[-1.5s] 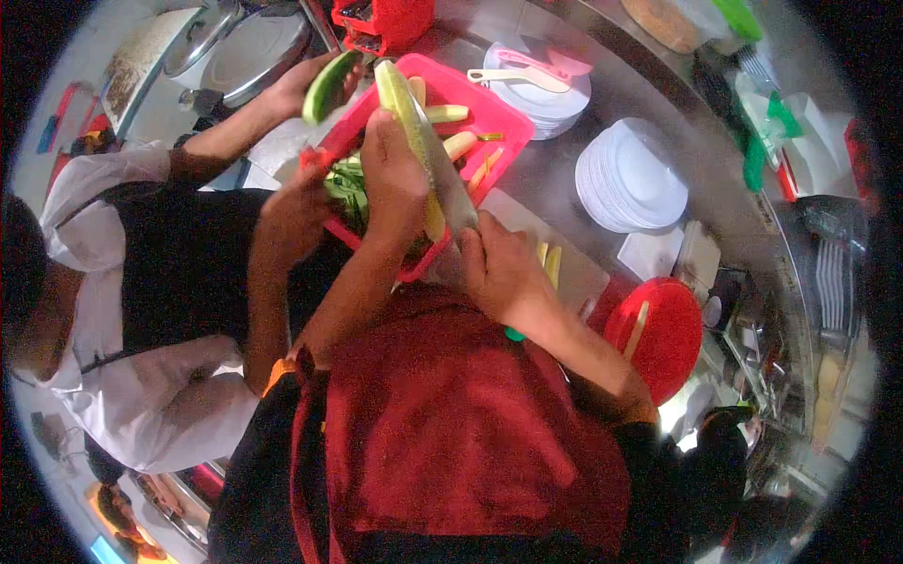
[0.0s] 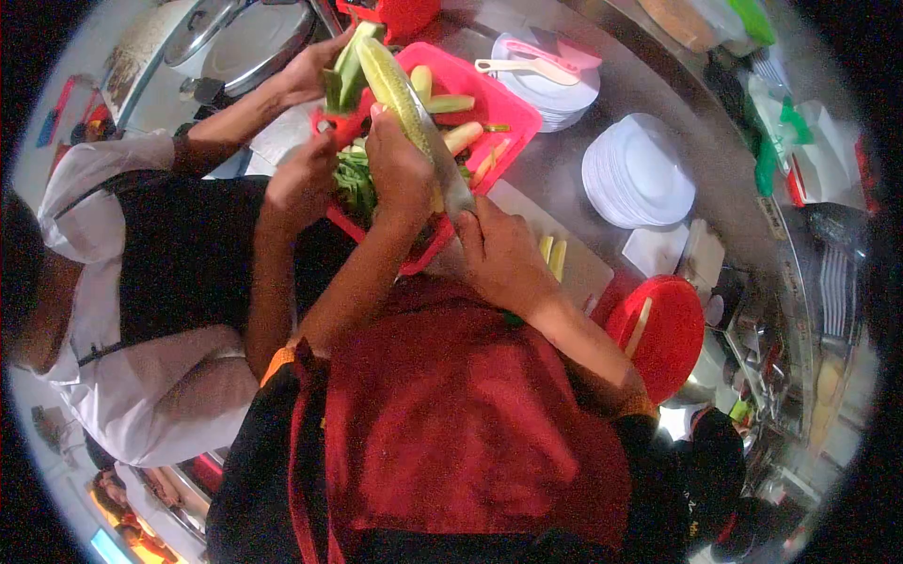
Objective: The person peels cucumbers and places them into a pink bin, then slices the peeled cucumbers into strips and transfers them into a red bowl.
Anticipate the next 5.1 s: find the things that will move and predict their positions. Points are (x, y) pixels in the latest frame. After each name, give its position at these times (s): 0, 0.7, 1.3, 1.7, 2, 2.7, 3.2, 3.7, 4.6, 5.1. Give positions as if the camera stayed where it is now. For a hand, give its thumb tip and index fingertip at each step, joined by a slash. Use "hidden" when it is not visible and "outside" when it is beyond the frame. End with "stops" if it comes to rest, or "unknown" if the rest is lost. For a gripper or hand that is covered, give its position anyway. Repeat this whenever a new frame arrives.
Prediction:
green-handled kitchen knife: (454, 195) (454, 182) (476, 170) (505, 160) (507, 144) (477, 135) (470, 157) (468, 181) (464, 188) (459, 196)
long peeled cucumber half: (404, 117) (402, 117) (408, 128) (423, 139) (432, 191) (423, 164) (419, 168) (419, 157) (400, 113) (399, 108)
left hand: (383, 99)/(423, 87) (374, 100)/(414, 84) (357, 96)/(409, 90) (399, 127)/(426, 105) (353, 153)/(437, 136) (399, 141)/(436, 149) (400, 150)/(421, 150) (398, 129)/(416, 135) (377, 95)/(406, 111) (380, 82)/(425, 72)
right hand: (464, 213)/(471, 211) (464, 197)/(472, 197) (494, 195)/(498, 195) (497, 146)/(489, 150) (485, 139)/(485, 134) (484, 136)/(482, 158) (483, 163)/(482, 176) (480, 185)/(489, 196) (479, 197)/(484, 204) (467, 203)/(468, 207)

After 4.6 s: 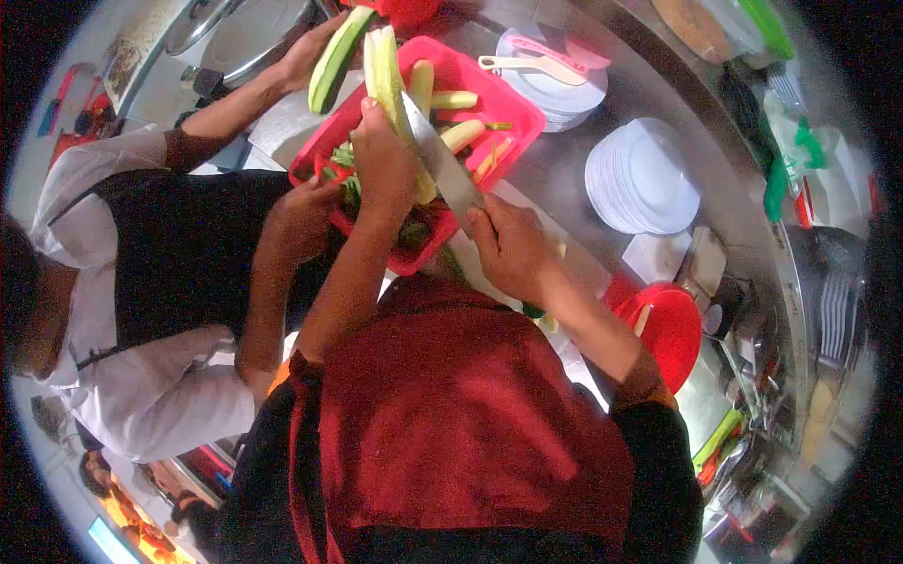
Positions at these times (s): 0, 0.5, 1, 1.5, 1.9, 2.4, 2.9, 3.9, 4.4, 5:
green-handled kitchen knife: (460, 197) (455, 205) (449, 215) (485, 249) (553, 221) (596, 318) (655, 386) (610, 292) (592, 295) (613, 374)
long peeled cucumber half: (397, 116) (393, 113) (403, 139) (394, 138) (505, 177) (553, 295) (651, 357) (647, 367) stops
peeled cucumber strip: (553, 266) (553, 266) (553, 266) (553, 266) (553, 266) (553, 266) (553, 266) (567, 286) (576, 303) (591, 381)
whole peeled cucumber: (420, 90) (420, 90) (420, 90) (420, 90) (420, 90) (420, 90) (420, 90) (420, 90) (420, 90) (578, 225)
left hand: (371, 98)/(403, 114) (373, 88)/(421, 76) (392, 116)/(425, 120) (377, 127)/(403, 123) (506, 185)/(523, 173) (547, 178)/(551, 184) (570, 282)/(564, 244) (600, 277)/(613, 246) (453, 94)/(436, 89) (612, 251)/(618, 222)
right hand: (474, 208)/(480, 213) (462, 213)/(464, 216) (455, 213)/(459, 235) (491, 241)/(493, 258) (524, 245)/(544, 225) (572, 338)/(596, 323) (642, 383)/(649, 387) (576, 318)/(605, 294) (568, 320)/(584, 301) (597, 390)/(611, 373)

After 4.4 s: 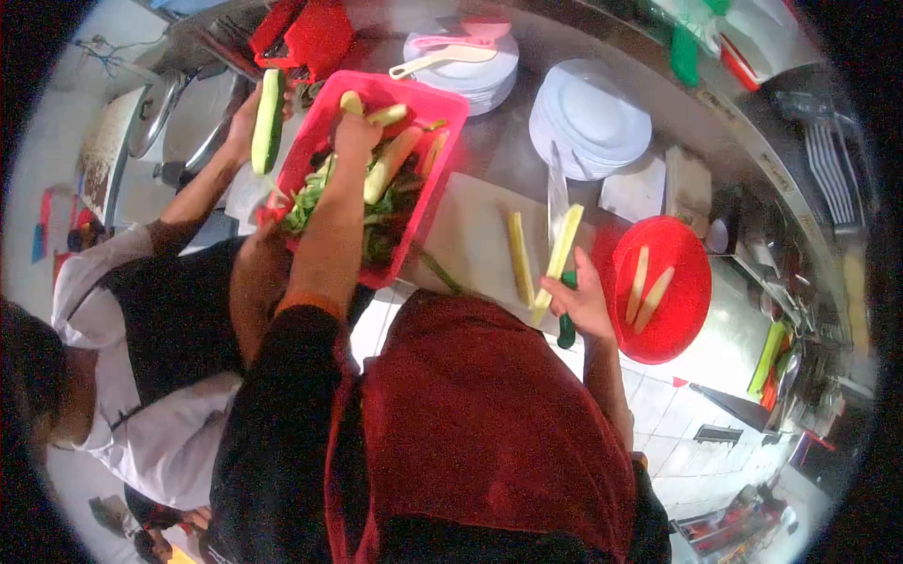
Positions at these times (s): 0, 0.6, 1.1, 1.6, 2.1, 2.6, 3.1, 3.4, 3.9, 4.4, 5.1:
green-handled kitchen knife: (560, 247) (616, 321) (665, 391) (675, 348) (661, 385) (667, 373) (670, 378) (674, 366) (665, 378) (671, 375) (573, 250)
peeled cucumber strip: (557, 264) (602, 337) (676, 381) (661, 353) (647, 392) (652, 375) (656, 385) (660, 376) (648, 385) (651, 375) (572, 264)
whole peeled cucumber: (351, 120) (527, 186) (640, 279) stops
whole peeled cucumber: (391, 164) (391, 164) (391, 164) (397, 154) (373, 133) (519, 185) (635, 264) stops
whole peeled cucumber: (384, 117) (384, 117) (384, 117) (384, 117) (384, 117) (384, 117) (384, 117) (372, 123) (459, 103) (656, 256) (643, 244)
whole peeled cucumber: hidden hidden hidden hidden hidden hidden hidden hidden hidden (465, 170) (409, 140)
left hand: (376, 112)/(361, 113) (556, 195)/(557, 166) (649, 270)/(652, 237) (423, 139)/(402, 124) (388, 125)/(368, 102) (533, 197)/(534, 176) (476, 121)/(473, 115) (388, 121)/(381, 105) (498, 113)/(488, 90) (645, 276)/(652, 241) (423, 129)/(410, 123)
right hand: (543, 279)/(555, 256) (602, 343)/(614, 321) (684, 377)/(685, 374) (669, 349)/(674, 337) (656, 382)/(659, 378) (662, 372)/(667, 363) (665, 377)/(668, 370) (667, 368)/(668, 361) (661, 377)/(663, 370) (665, 372)/(669, 362) (564, 283)/(571, 257)

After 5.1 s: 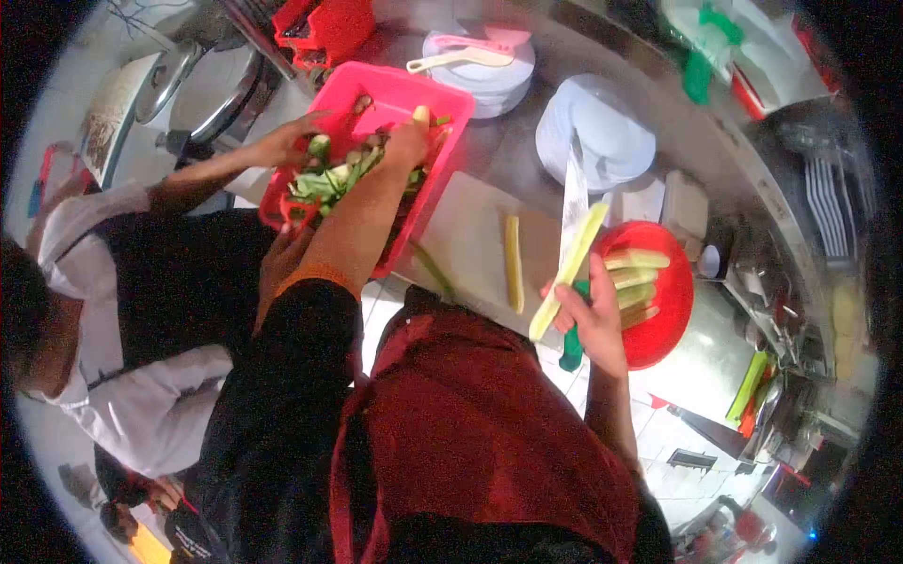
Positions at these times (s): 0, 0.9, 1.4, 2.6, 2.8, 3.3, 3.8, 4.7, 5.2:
green-handled kitchen knife: (573, 254) (629, 332) (564, 253) (586, 258) (633, 324) (625, 343) (581, 314) (599, 277) (600, 275)
peeled cucumber strip: (569, 271) (624, 346) (560, 275) (578, 274) (624, 335) (613, 354) (586, 292) stops
whole peeled cucumber: (419, 134) (369, 134) (342, 129) (396, 125) (544, 217) (648, 295) stops
whole peeled cucumber: hidden hidden hidden hidden hidden hidden hidden (318, 78) (400, 124)
left hand: (434, 125)/(421, 119) (383, 133)/(374, 117) (340, 96)/(350, 103) (388, 84)/(421, 76) (586, 209)/(592, 181) (547, 180)/(543, 167) (342, 142)/(332, 143) (336, 50)/(311, 41) (399, 97)/(403, 97)
right hand: (562, 285)/(571, 261) (617, 343)/(625, 328) (552, 279)/(559, 250) (576, 267)/(579, 256) (630, 329)/(629, 318) (627, 348)/(612, 345) (580, 290)/(589, 274) (589, 290)/(592, 274) (588, 287)/(593, 274)

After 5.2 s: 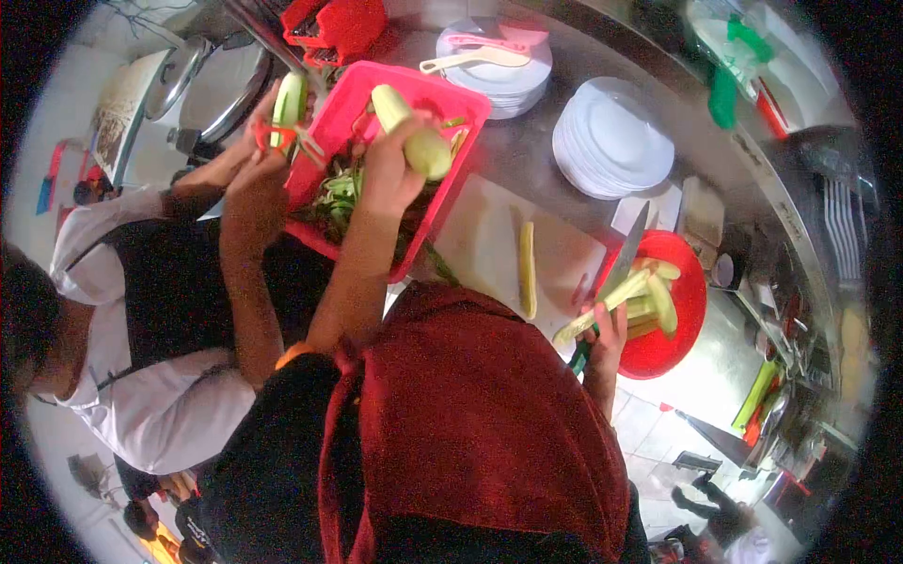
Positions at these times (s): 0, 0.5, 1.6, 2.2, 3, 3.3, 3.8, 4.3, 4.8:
green-handled kitchen knife: (612, 289) (620, 307) (576, 271) (499, 186) (483, 136) (477, 138) (471, 164) (458, 198) (462, 206)
peeled cucumber strip: (604, 306) (610, 325) (564, 272) (432, 213) (385, 143) (380, 143) (378, 148) (370, 146) (362, 129)
whole peeled cucumber: (411, 131) (399, 136) (634, 270) stops
left hand: (409, 104)/(413, 102) (380, 93)/(426, 94) (549, 281)/(556, 294) (408, 199)/(449, 202) (363, 121)/(395, 115) (357, 123)/(386, 117) (358, 127)/(385, 127) (346, 126)/(369, 127) (334, 108)/(366, 101)
right hand: (600, 301)/(605, 287) (607, 319)/(614, 304) (554, 286)/(571, 264) (507, 211)/(506, 188) (507, 153)/(528, 166) (500, 153)/(520, 167) (489, 174)/(508, 187) (476, 206)/(485, 212) (476, 215)/(489, 218)

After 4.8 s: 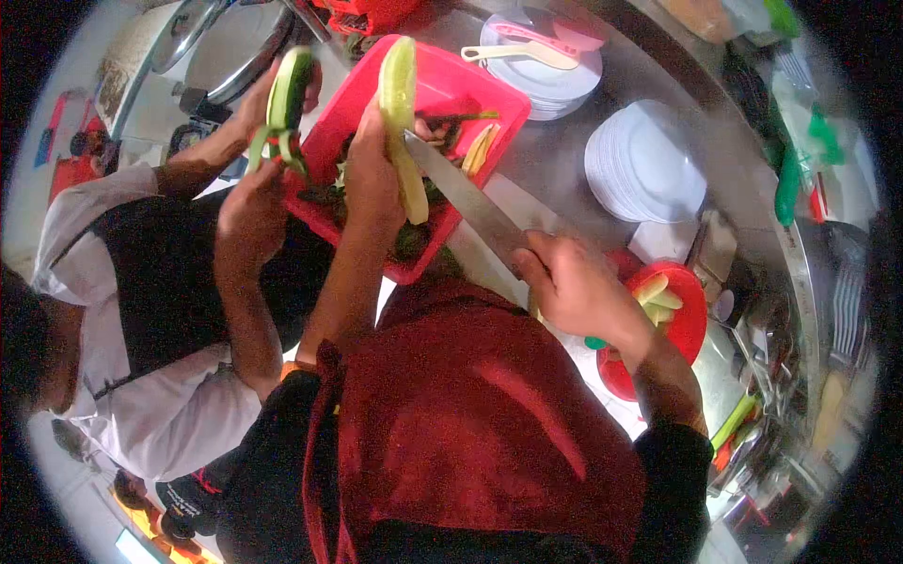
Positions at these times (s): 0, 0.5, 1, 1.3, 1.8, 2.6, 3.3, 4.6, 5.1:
green-handled kitchen knife: (505, 240) (491, 242) (490, 227) (503, 178) (465, 123) (447, 167) (486, 184) (457, 218) (454, 202)
peeled cucumber strip: (401, 130) (400, 120) (389, 129) (421, 153) (426, 180) (387, 175) (410, 182) (392, 160) (387, 134)
left hand: (371, 100)/(410, 95) (374, 91)/(405, 87) (356, 111)/(382, 105) (386, 147)/(401, 127) (385, 163)/(439, 169) (363, 155)/(404, 162) (390, 144)/(418, 146) (354, 109)/(376, 127) (383, 125)/(392, 128)
right hand: (521, 254)/(531, 256) (511, 265)/(521, 266) (507, 248)/(511, 250) (497, 178)/(491, 182) (436, 123)/(441, 125) (468, 173)/(475, 173) (499, 198)/(510, 206) (469, 230)/(479, 235) (465, 211)/(475, 220)

